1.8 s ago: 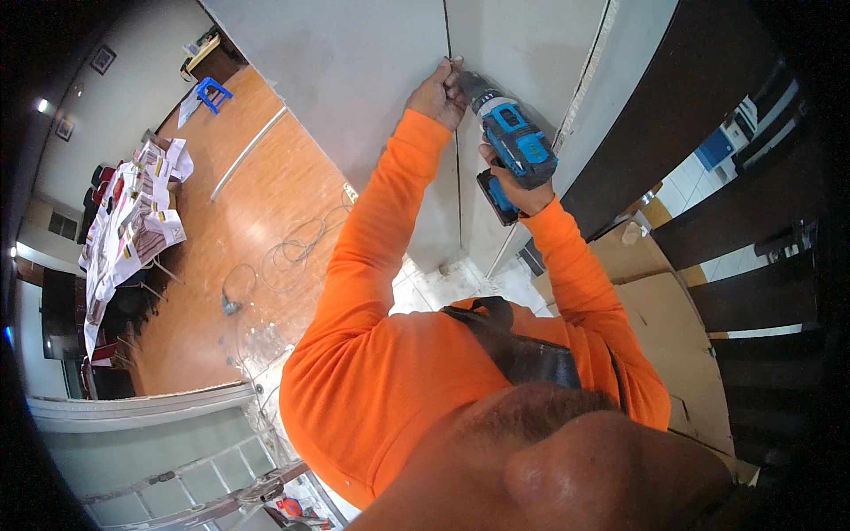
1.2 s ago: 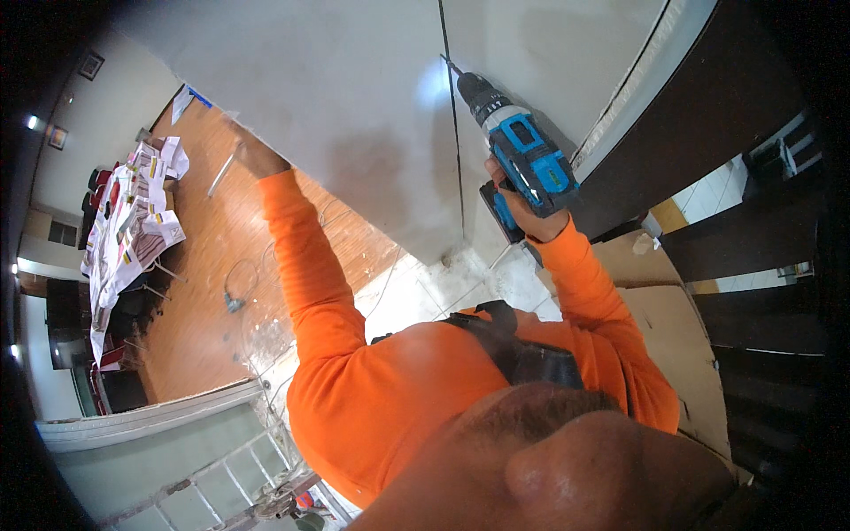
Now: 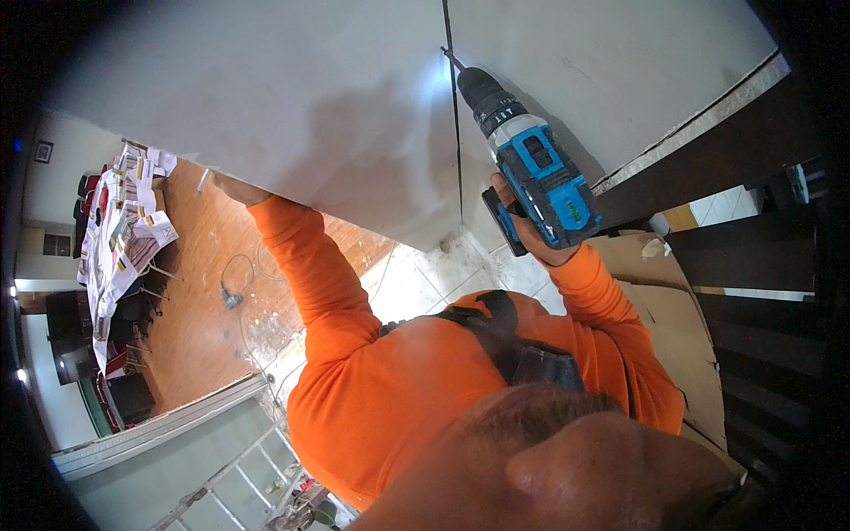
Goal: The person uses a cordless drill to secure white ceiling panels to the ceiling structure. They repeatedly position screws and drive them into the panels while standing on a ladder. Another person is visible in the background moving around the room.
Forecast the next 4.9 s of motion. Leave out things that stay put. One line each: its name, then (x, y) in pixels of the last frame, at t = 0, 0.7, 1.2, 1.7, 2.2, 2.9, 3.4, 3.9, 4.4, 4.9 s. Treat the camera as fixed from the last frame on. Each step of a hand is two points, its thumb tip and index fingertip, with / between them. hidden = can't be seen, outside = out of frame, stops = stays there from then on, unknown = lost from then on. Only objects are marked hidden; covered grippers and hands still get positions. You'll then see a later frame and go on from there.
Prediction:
blue and black cordless drill: (534, 173) (538, 172) (542, 167) (537, 156) (531, 136) (519, 248) (543, 260) (550, 223) (598, 245) (622, 246)
black drywall screw: hidden hidden hidden hidden hidden hidden hidden hidden (447, 207) (511, 196)
small bunch of black screws: hidden hidden hidden hidden hidden hidden (432, 279) (292, 273) (459, 236) (515, 238)
left hand: (226, 134)/(232, 114) (227, 137)/(234, 117) (228, 141)/(236, 119) (233, 137)/(238, 118) (218, 123)/(240, 109) (387, 248)/(397, 241) (420, 252)/(427, 252) (285, 250)/(288, 243) (433, 205)/(443, 201) (490, 199)/(507, 193)
right hand: (504, 199)/(493, 171) (501, 195)/(495, 168) (503, 202)/(499, 169) (503, 186)/(503, 156) (495, 159)/(498, 144) (501, 275)/(496, 260) (527, 286)/(520, 276) (542, 259)/(525, 227) (580, 276)/(573, 261) (601, 271)/(597, 258)

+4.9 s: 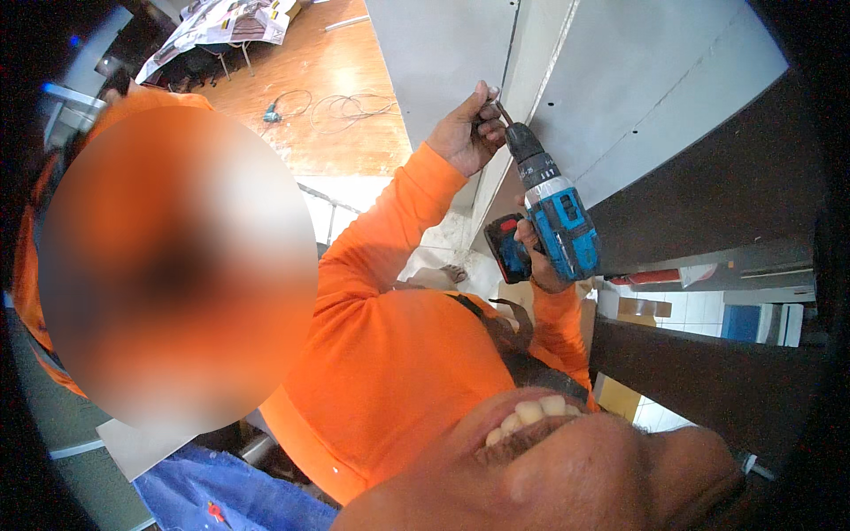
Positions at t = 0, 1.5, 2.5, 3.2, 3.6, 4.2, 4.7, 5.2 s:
blue and black cordless drill: (555, 222) (480, 174) (455, 191) (404, 79) (422, 90) (410, 89) (419, 89) (417, 86)
black drywall screw: (493, 96) (448, 65) (457, 82) (448, 3) (442, 4) (453, 13) (466, 20) (469, 21)
left hand: (477, 82)/(493, 94) (440, 67)/(456, 75) (439, 86)/(457, 91) outside (382, 1)/(407, 13) outside/(428, 19) outside/(418, 24) outside/(415, 21)
right hand: (523, 224)/(527, 209) (447, 188)/(458, 168) (436, 203)/(460, 168) (394, 90)/(419, 52) (413, 90)/(432, 57) (411, 87)/(428, 52) (418, 90)/(436, 51) (417, 87)/(436, 49)

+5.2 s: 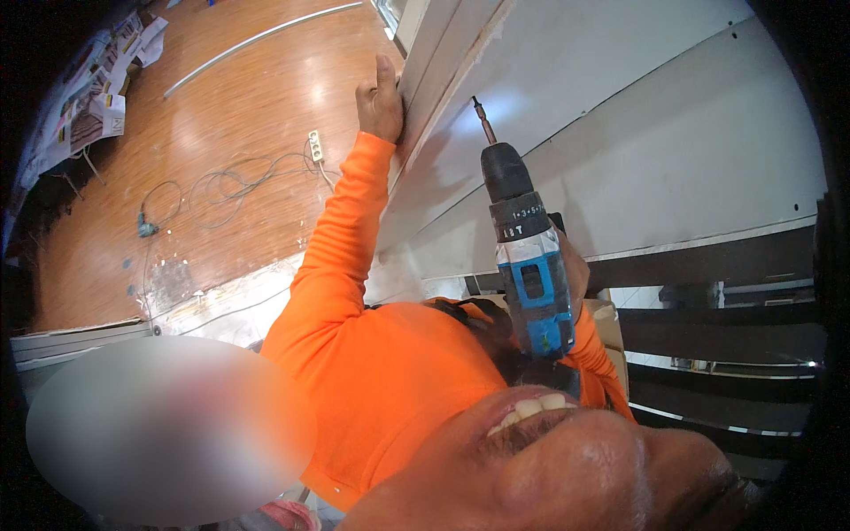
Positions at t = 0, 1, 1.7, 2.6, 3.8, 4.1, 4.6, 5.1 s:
blue and black cordless drill: (531, 268) (530, 267) (527, 254) (450, 339) (404, 507) outside outside outside
black drywall screw: (474, 101) (473, 103) (459, 76) hidden hidden hidden hidden hidden
left hand: (379, 57)/(391, 103) (375, 59)/(389, 103) (365, 63)/(388, 86) (410, 405)/(404, 394) outside outside outside outside
right hand: (513, 258)/(536, 209) (503, 256)/(532, 200) (554, 238)/(548, 190) (455, 359)/(452, 350) (421, 504)/(412, 502) outside outside outside

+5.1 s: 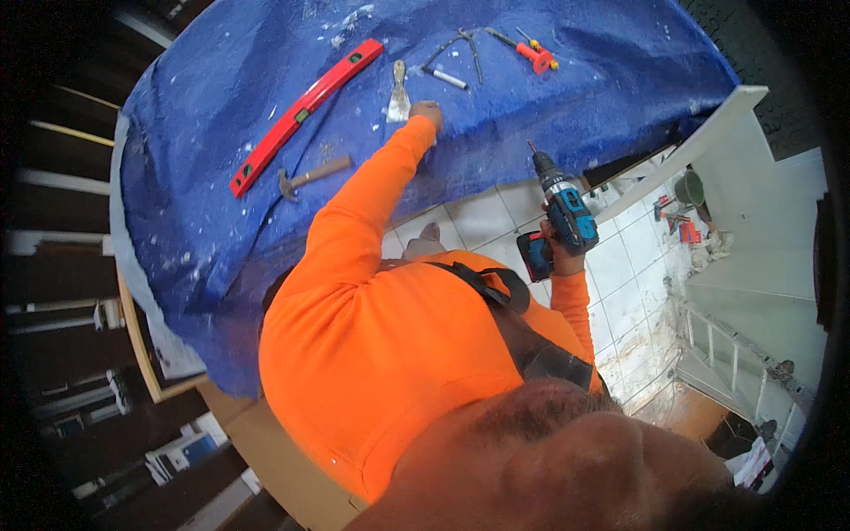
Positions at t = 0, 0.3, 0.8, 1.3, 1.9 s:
blue and black cordless drill: (564, 212) (511, 138) (405, 80) (339, 97) (348, 96)
left hand: (429, 112)/(429, 107) (451, 99)/(454, 89) (377, 36)/(395, 46) (349, 67)/(347, 64) (350, 61)/(344, 59)
right hand: (538, 224)/(545, 207) (488, 157)/(493, 145) (387, 103)/(397, 79) (357, 122)/(360, 85) (449, 179)/(466, 163)

